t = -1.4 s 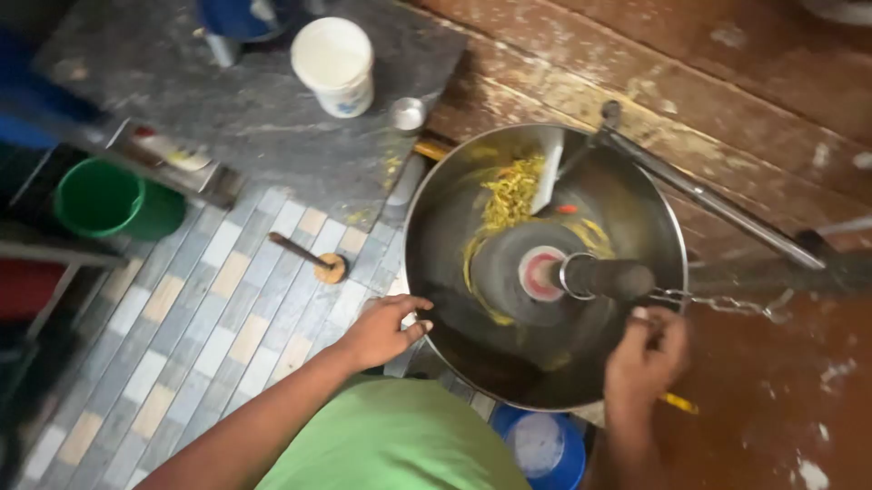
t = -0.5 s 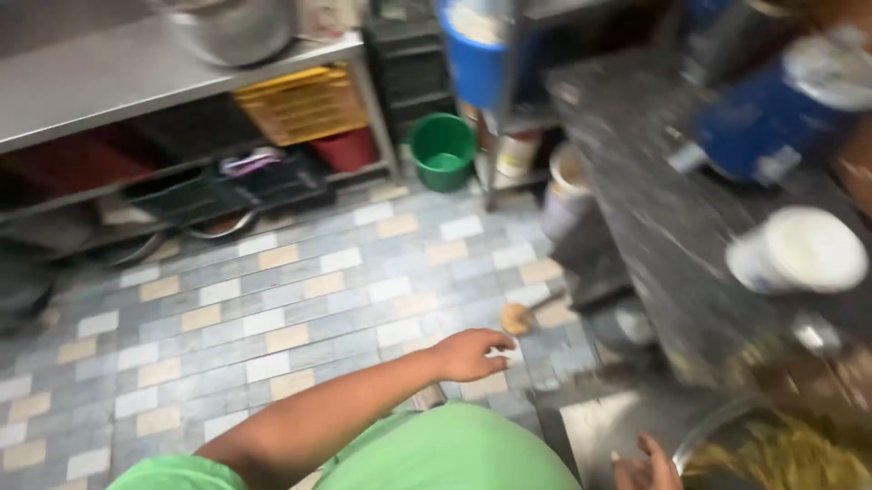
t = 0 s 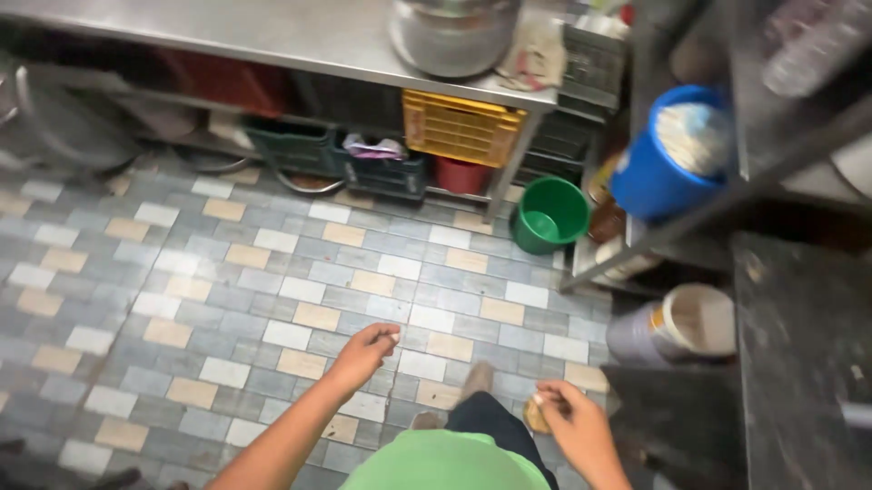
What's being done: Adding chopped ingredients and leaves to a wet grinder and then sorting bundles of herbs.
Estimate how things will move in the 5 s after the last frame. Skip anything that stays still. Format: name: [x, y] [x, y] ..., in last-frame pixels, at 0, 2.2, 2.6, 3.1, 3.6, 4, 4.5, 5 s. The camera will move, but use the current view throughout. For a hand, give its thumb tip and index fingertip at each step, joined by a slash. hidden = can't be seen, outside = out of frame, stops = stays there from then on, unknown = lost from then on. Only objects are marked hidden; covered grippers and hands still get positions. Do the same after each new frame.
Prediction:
purple and green plastic bag: [375, 148] [375, 148] [375, 148] [375, 148] [375, 148] [375, 148] [343, 156] [343, 162]
left hand: [395, 338]/[399, 332] [355, 99]/[358, 98] [315, 161]/[322, 163] [285, 144]/[294, 149] [264, 174]/[273, 175] [286, 201]/[295, 203] [326, 259]/[328, 260] [317, 205]/[324, 209]
right hand: [542, 400]/[542, 386] [541, 263]/[536, 267] [505, 218]/[503, 220] [442, 144]/[438, 149] [449, 87]/[434, 90] [391, 143]/[390, 150] [355, 169]/[353, 162] [347, 178]/[347, 178]

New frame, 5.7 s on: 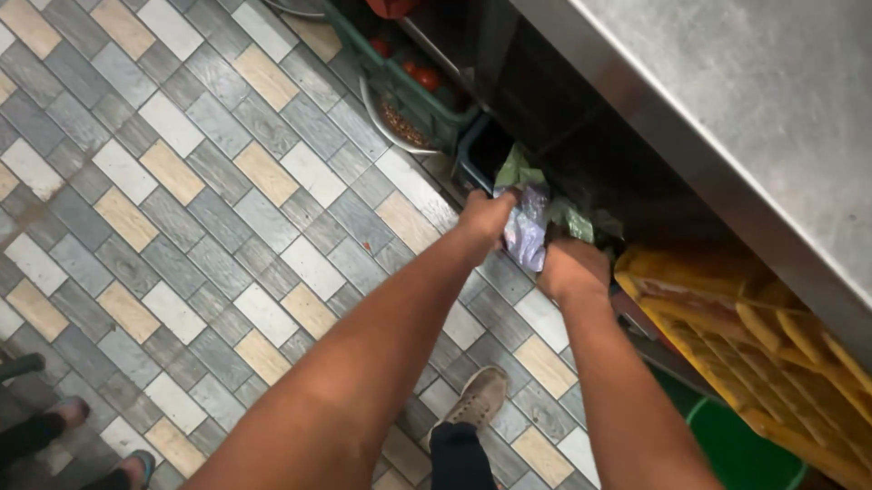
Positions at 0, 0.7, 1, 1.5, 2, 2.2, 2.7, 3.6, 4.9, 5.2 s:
purple and green plastic bag: [537, 212] [539, 205] [547, 222] [553, 222] [568, 251] [564, 245] [558, 247] [543, 221] [559, 240] [559, 240]
dark blue plastic crate: [529, 204] [522, 204] [529, 222] stops
bunch of green leaves: hidden hidden hidden hidden hidden hidden hidden [520, 218] [709, 383] hidden
left hand: [519, 190]/[491, 196] [497, 238]/[455, 232] [474, 215]/[469, 220] [510, 269]/[510, 267] [509, 296]/[512, 292] [507, 292]/[510, 289] [493, 277]/[496, 283] [484, 230]/[482, 248] [422, 440]/[423, 429] outside
right hand: [534, 268]/[550, 242] [517, 300]/[522, 249] [504, 218]/[493, 212] [475, 207]/[479, 185] [483, 219]/[485, 195] [495, 231]/[497, 207] [495, 222]/[497, 196] [501, 232]/[506, 225] [667, 373]/[658, 356] outside

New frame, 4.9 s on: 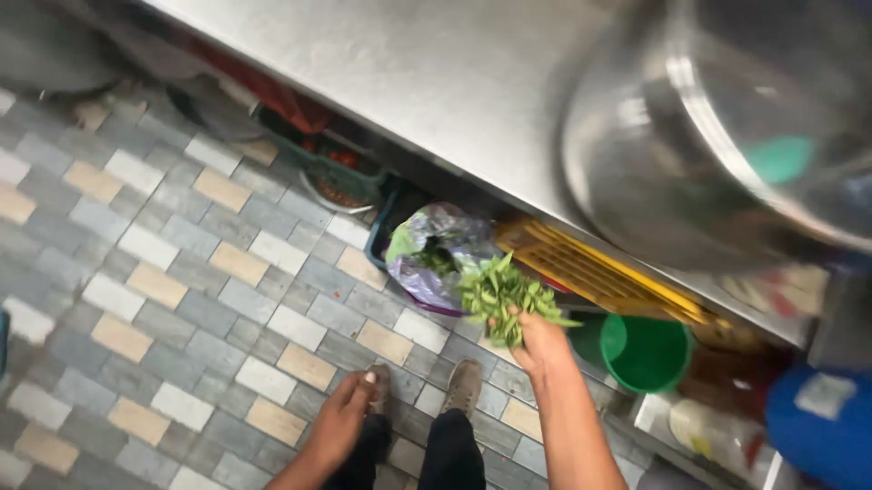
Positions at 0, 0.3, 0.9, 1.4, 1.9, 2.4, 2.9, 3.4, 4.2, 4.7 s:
bunch of green leaves: [507, 297] outside outside outside outside stops
left hand: [369, 378]/[376, 381] [455, 395]/[464, 403] outside outside outside outside outside outside outside unknown
right hand: [514, 305]/[509, 298] outside/[638, 448] outside outside outside outside outside outside outside outside

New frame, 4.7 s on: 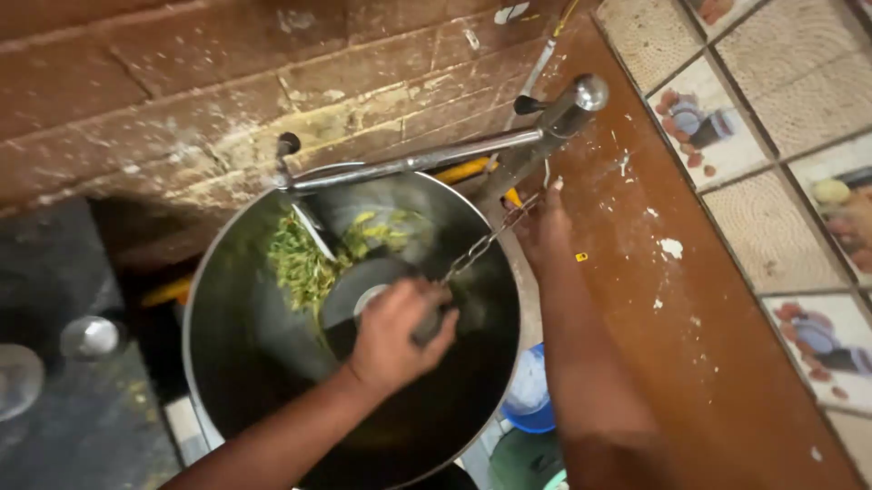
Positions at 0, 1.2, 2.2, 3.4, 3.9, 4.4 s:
grinding stone with handle: [386, 308] [442, 291] [429, 293] [478, 287] hidden hidden
metal chain: [488, 241] [561, 223] [528, 205] hidden hidden hidden
left hand: [452, 313]/[446, 294] [549, 289]/[558, 269] [525, 265]/[529, 256] [366, 397]/[367, 367] outside outside
right hand: [558, 184]/[535, 187] [621, 156]/[606, 168] [539, 194]/[544, 196] [437, 335]/[443, 309] [357, 378]/[358, 369] outside

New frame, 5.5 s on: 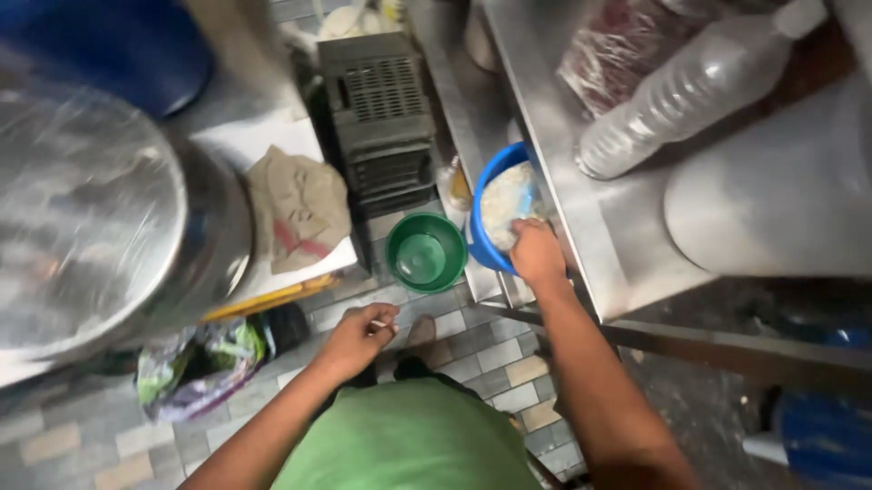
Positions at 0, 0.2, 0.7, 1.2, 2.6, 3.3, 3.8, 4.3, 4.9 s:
clear plastic bag of white pieces: [510, 204] [510, 204] [504, 184] [512, 204] [515, 195] [519, 209] [516, 192] stops
left hand: [392, 332]/[394, 314] [431, 291]/[432, 273] [444, 276]/[448, 264] [453, 272]/[455, 260] [501, 240]/[474, 209] [490, 250]/[509, 212] [518, 210]/[517, 184] [514, 206]/[511, 204] [512, 205]/[507, 201]
right hand: [522, 238]/[513, 225] [519, 239]/[502, 225] [509, 198]/[534, 179] [504, 211]/[520, 186] [504, 209]/[519, 188] [524, 205]/[533, 197] [525, 218]/[527, 209] [520, 220]/[531, 212] [515, 214]/[532, 207]

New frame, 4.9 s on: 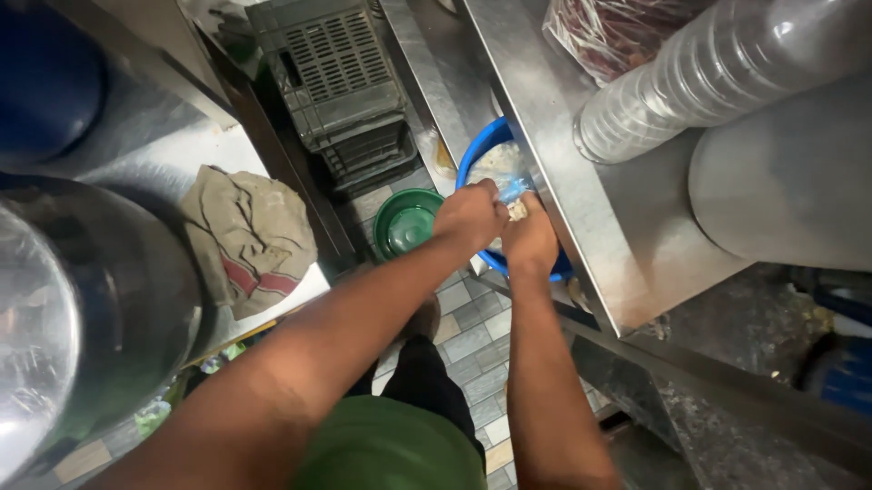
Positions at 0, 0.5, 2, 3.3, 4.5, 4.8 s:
clear plastic bag of white pieces: [501, 182] [514, 189] [541, 191] [541, 191] hidden hidden
handful of chopped white pieces: [516, 210] [523, 229] [543, 248] outside outside outside
left hand: [499, 206]/[492, 199] [510, 207]/[504, 203] [503, 221]/[504, 215] outside outside outside
right hand: [504, 211]/[522, 196] [546, 209]/[550, 204] [563, 244]/[558, 237] outside outside outside

